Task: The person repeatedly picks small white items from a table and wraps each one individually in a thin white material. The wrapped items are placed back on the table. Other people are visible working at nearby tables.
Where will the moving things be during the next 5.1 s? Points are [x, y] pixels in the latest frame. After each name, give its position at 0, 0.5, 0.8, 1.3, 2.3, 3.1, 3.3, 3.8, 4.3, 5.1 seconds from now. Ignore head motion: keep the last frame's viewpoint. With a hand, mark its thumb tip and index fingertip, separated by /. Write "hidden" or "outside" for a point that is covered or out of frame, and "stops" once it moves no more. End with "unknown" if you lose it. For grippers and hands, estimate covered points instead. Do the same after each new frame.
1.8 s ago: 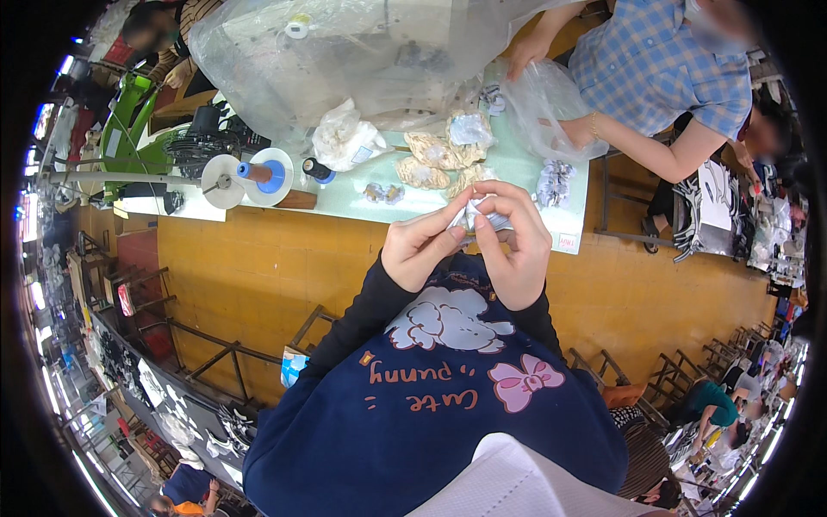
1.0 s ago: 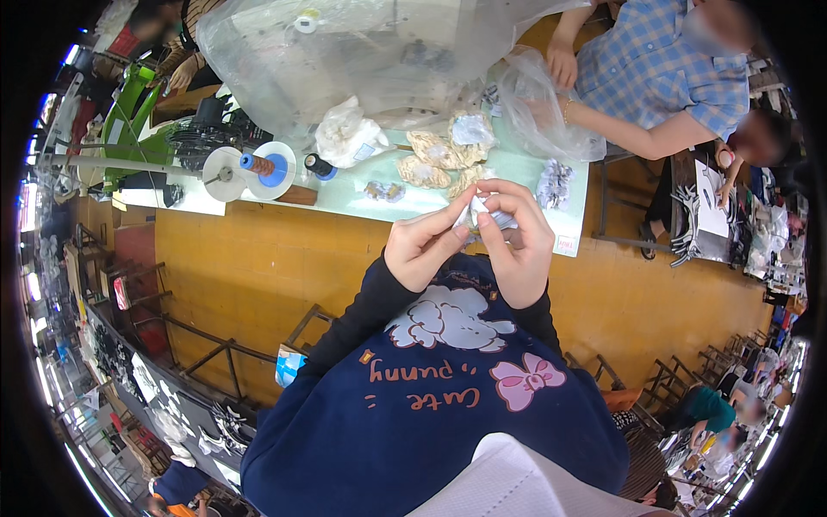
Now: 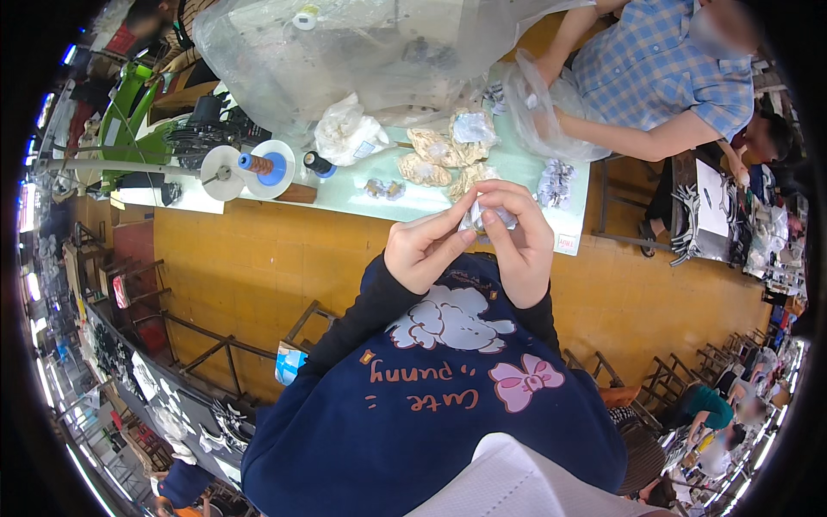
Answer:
small rubber-banded bundle of white labels: [485, 217] [476, 217] [445, 220] [357, 190] [364, 181] stops
thick rubber-banded bundle of white labels: hidden hidden hidden hidden [479, 210] [473, 196] [472, 190] [473, 193] [474, 203] [469, 205]
left hand: [468, 235]/[472, 189] [471, 233]/[451, 162] [442, 230]/[434, 199] [351, 182]/[347, 183] [451, 226]/[450, 186] [470, 214]/[470, 171] [467, 209]/[464, 166] [464, 207]/[464, 169] [464, 214]/[465, 176] [459, 218]/[458, 179]
right hand: [487, 212]/[483, 200] [484, 218]/[481, 204] [457, 213]/[467, 189] [531, 216]/[540, 202] [483, 223]/[493, 204] [488, 213]/[499, 205] [482, 212]/[490, 205] [496, 208]/[508, 200] [490, 223]/[496, 212] [487, 223]/[488, 213]

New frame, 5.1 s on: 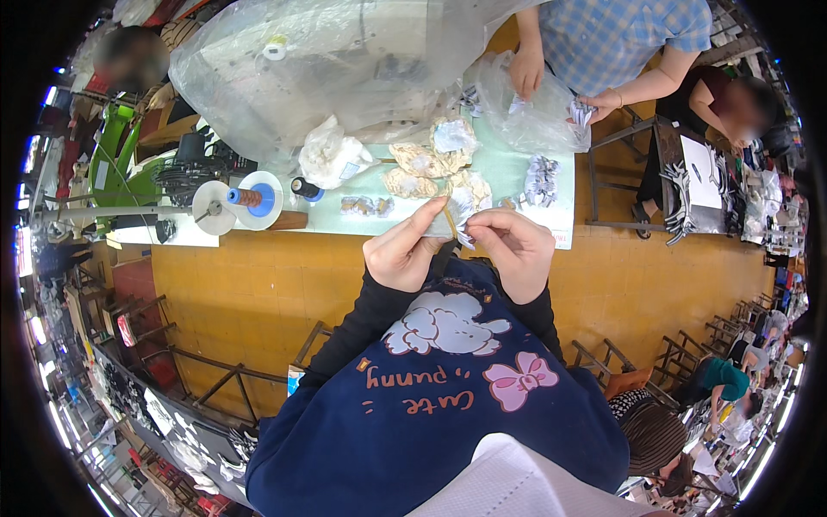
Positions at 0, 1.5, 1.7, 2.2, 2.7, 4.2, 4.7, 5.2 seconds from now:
thick rubber-banded bundle of white labels: [452, 218] [438, 239] [435, 248] [430, 257] [435, 230] stops
left hand: [444, 232]/[438, 194] [438, 250]/[433, 228] [434, 258]/[424, 236] [427, 260]/[417, 244] [422, 232]/[419, 216] [431, 228]/[435, 204] [448, 254]/[445, 201] [443, 250]/[444, 210]
right hand: [472, 234]/[471, 224] [463, 249]/[465, 240] [459, 253]/[464, 245] [452, 261]/[455, 252] [478, 217]/[484, 208] [461, 244]/[462, 234] [468, 252]/[457, 227] [466, 254]/[464, 239]

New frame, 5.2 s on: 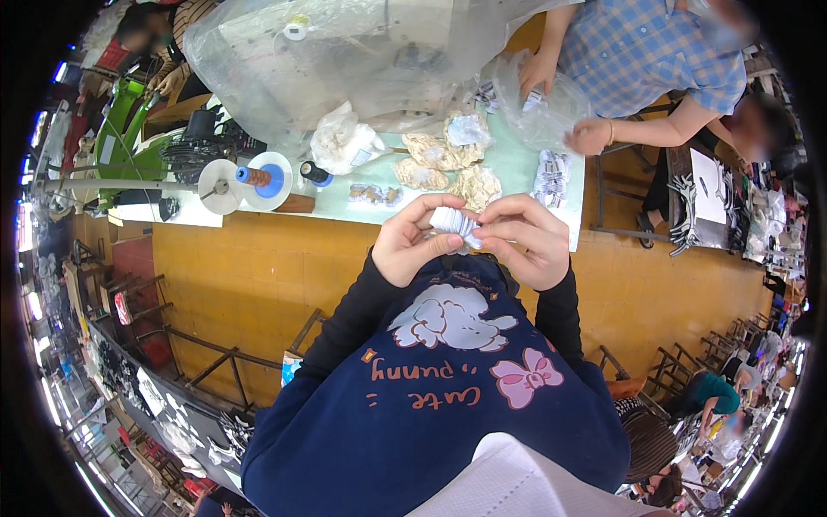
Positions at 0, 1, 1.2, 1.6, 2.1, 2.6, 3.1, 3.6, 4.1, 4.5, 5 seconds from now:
thick rubber-banded bundle of white labels: [454, 225] [451, 247] [451, 246] [451, 228] [454, 224] [448, 208] [452, 193] [451, 194] [433, 185] [417, 162] [464, 197]
left hand: [456, 240]/[460, 200] [444, 252]/[455, 230] [443, 258]/[454, 237] [445, 228]/[458, 213] [463, 241]/[460, 198] [464, 230]/[440, 180] [455, 213]/[438, 177] [450, 217]/[438, 180] [430, 202]/[415, 169] [398, 174]/[414, 157] [459, 211]/[451, 181]
right hand: [480, 246]/[480, 230] [463, 250]/[462, 237] [465, 248]/[464, 234] [477, 226]/[473, 200] [472, 239]/[471, 205] [482, 221]/[495, 217] [472, 218]/[476, 208] [467, 215]/[474, 209] [466, 256]/[475, 258] [524, 207]/[515, 170] [457, 292]/[458, 267]

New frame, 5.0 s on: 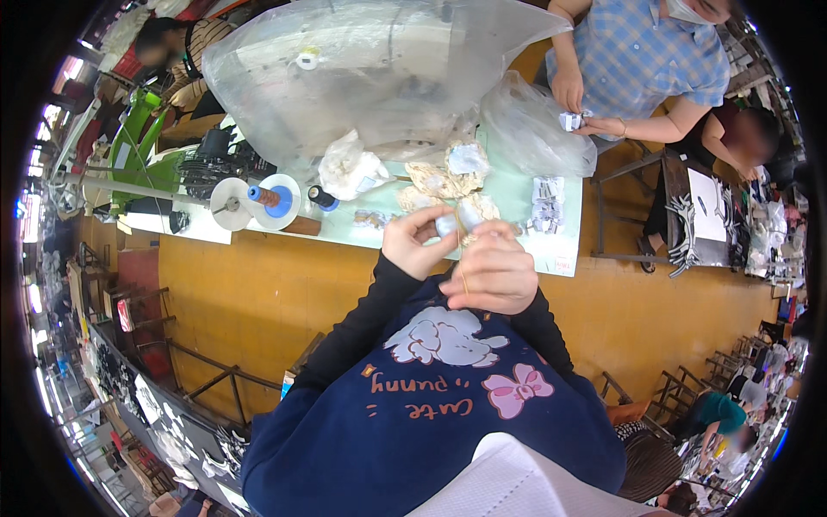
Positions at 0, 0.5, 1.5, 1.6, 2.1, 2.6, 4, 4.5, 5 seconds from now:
thick rubber-banded bundle of white labels: [457, 220] [446, 212] [456, 218] [458, 224] [451, 214] [447, 218] [454, 232] [451, 237] [449, 236]
left hand: [454, 234]/[448, 205] [435, 229]/[433, 194] [453, 234]/[453, 207] [456, 239]/[455, 209] [440, 229]/[434, 194] [450, 234]/[448, 200] [457, 249]/[453, 218] [460, 255]/[453, 221] [453, 252]/[451, 221]
right hand: [450, 307]/[451, 283] [481, 245]/[477, 176] [468, 234]/[476, 212] [468, 233]/[475, 205] [457, 231]/[462, 205] [461, 231]/[462, 204] [467, 240]/[486, 199] [474, 241]/[477, 225] [465, 244]/[472, 229]

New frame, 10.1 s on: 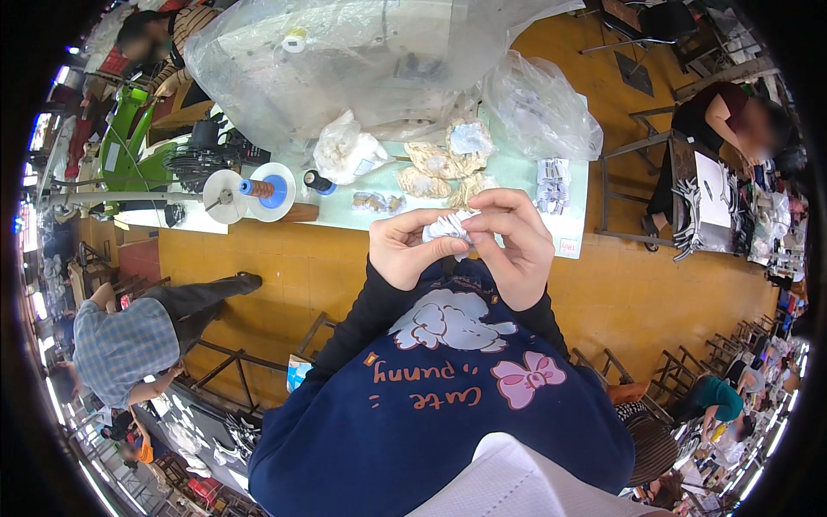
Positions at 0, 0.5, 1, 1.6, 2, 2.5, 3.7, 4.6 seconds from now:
thick rubber-banded bundle of white labels: [452, 229] [455, 231] [455, 237] [453, 242] [454, 243] stops
left hand: [461, 245]/[457, 213] [459, 250]/[454, 217] [458, 258]/[454, 221] [459, 259]/[457, 225] [458, 259]/[457, 225] [458, 258]/[456, 224] [464, 262]/[464, 228] [466, 260]/[464, 224]
right hand: [474, 232]/[467, 222] [463, 243]/[470, 230] [462, 248]/[471, 237] [468, 242]/[463, 232] [462, 246]/[463, 234] [466, 244]/[467, 237] stops

